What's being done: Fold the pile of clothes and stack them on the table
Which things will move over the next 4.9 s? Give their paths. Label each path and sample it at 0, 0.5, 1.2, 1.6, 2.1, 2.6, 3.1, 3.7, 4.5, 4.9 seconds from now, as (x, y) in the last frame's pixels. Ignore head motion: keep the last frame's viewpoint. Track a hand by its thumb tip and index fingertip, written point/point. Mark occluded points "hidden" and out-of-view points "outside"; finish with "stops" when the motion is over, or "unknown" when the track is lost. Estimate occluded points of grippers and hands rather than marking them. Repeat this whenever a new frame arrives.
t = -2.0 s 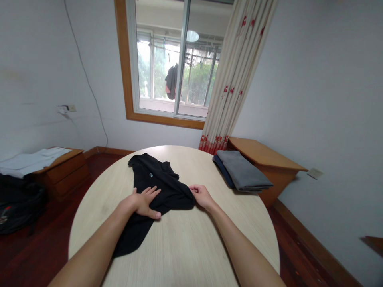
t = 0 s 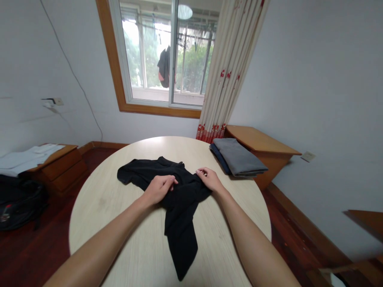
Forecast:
black polo shirt: (176, 193) (174, 193) (175, 201) (178, 203) (181, 212) (190, 211) (181, 187) (174, 183) (173, 181) (165, 184)
left hand: (175, 177)/(177, 185) (163, 181)/(160, 171) unknown
right hand: (197, 172)/(196, 172) (194, 178)/(195, 179) (175, 186)/(171, 185) (186, 173)/(184, 180) (184, 187)/(181, 181) (206, 163)/(205, 165) (221, 160)/(219, 161) (213, 164)/(214, 159) (195, 182)/(199, 160) (197, 180)/(198, 161)

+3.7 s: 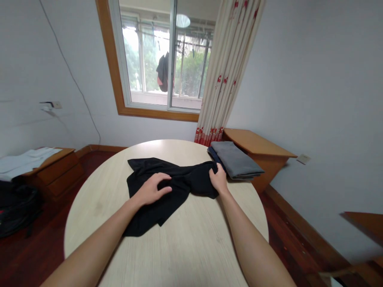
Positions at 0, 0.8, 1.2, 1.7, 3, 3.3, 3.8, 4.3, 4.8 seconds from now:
black polo shirt: (171, 187) (171, 185) (163, 187) (159, 204) (165, 209) (195, 225) (188, 227) (184, 224) (182, 232)
left hand: (170, 188)/(171, 179) (169, 188)/(171, 187) (137, 165)/(137, 164) (148, 167)/(149, 163) (163, 201)/(156, 200) (179, 227)/(184, 237) (163, 189)/(163, 178) (144, 173)/(150, 171) (172, 184)/(172, 181)
right hand: (210, 167)/(211, 162) (192, 185)/(197, 163) (194, 183)/(195, 164) (199, 182)/(194, 170) (187, 187)/(196, 179) (188, 183)/(192, 176) (186, 185)/(187, 178) (208, 172)/(207, 173) (176, 187)/(172, 193)

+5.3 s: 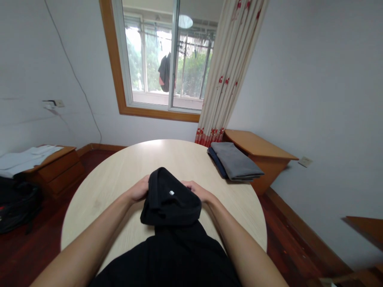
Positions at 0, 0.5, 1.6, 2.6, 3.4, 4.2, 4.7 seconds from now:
black polo shirt: (175, 236) (171, 222) (175, 179) (172, 185) (172, 184) (173, 190) (171, 198)
left hand: (163, 187)/(166, 184) (139, 168)/(141, 166) (136, 119)/(132, 120) (153, 203)/(153, 189) (125, 264)/(133, 247) (108, 272)/(115, 272) (164, 214)/(164, 200)
right hand: (179, 196)/(176, 192) (214, 164)/(210, 165) (221, 121)/(221, 119) (203, 199)/(206, 189) unknown

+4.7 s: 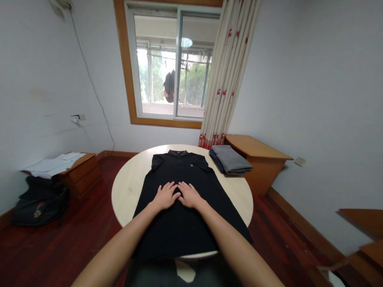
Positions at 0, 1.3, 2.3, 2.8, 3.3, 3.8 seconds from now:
black polo shirt: (180, 195) (181, 205) (176, 202) stops
left hand: (179, 195)/(177, 187) (157, 205)/(154, 195) (158, 172)/(154, 166) (149, 167)/(141, 165) (168, 164)/(163, 161) (169, 156)/(165, 153)
right hand: (177, 197)/(177, 186) (208, 205)/(210, 195) (195, 173)/(197, 168) (193, 168)/(197, 165) (185, 163)/(189, 160) unknown

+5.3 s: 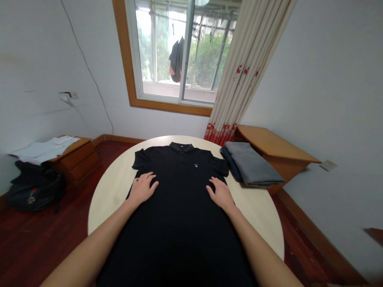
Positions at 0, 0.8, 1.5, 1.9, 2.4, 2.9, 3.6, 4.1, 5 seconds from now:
black polo shirt: (178, 203) (175, 201) (178, 200) (180, 195) (180, 195) (180, 195) (182, 197) (182, 195) (181, 192)
left hand: (156, 180)/(155, 175) (147, 153)/(143, 154) (163, 158)/(159, 153) (163, 152)/(157, 147) (171, 159)/(166, 153) (166, 166)/(161, 160) stops
right hand: (208, 185)/(209, 180) (203, 179)/(202, 177) (203, 180)/(202, 179) (203, 179)/(201, 179) (203, 180)/(201, 179) (211, 170)/(210, 171) (218, 165)/(219, 161) (200, 168)/(198, 164) (200, 155)/(207, 152)

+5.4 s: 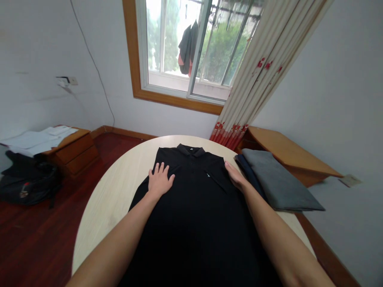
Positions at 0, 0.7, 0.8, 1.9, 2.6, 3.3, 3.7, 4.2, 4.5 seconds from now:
black polo shirt: (191, 207) (191, 207) (191, 207) (191, 207) (193, 207) (201, 210) (204, 216) (203, 210) (196, 211)
right hand: (225, 162)/(224, 160) (213, 177)/(216, 170) (213, 177)/(216, 170) (231, 213)/(231, 200) (245, 231)/(243, 217) (247, 232)/(243, 220) (261, 246)/(253, 231) (262, 257)/(254, 240) (233, 278)/(224, 248)

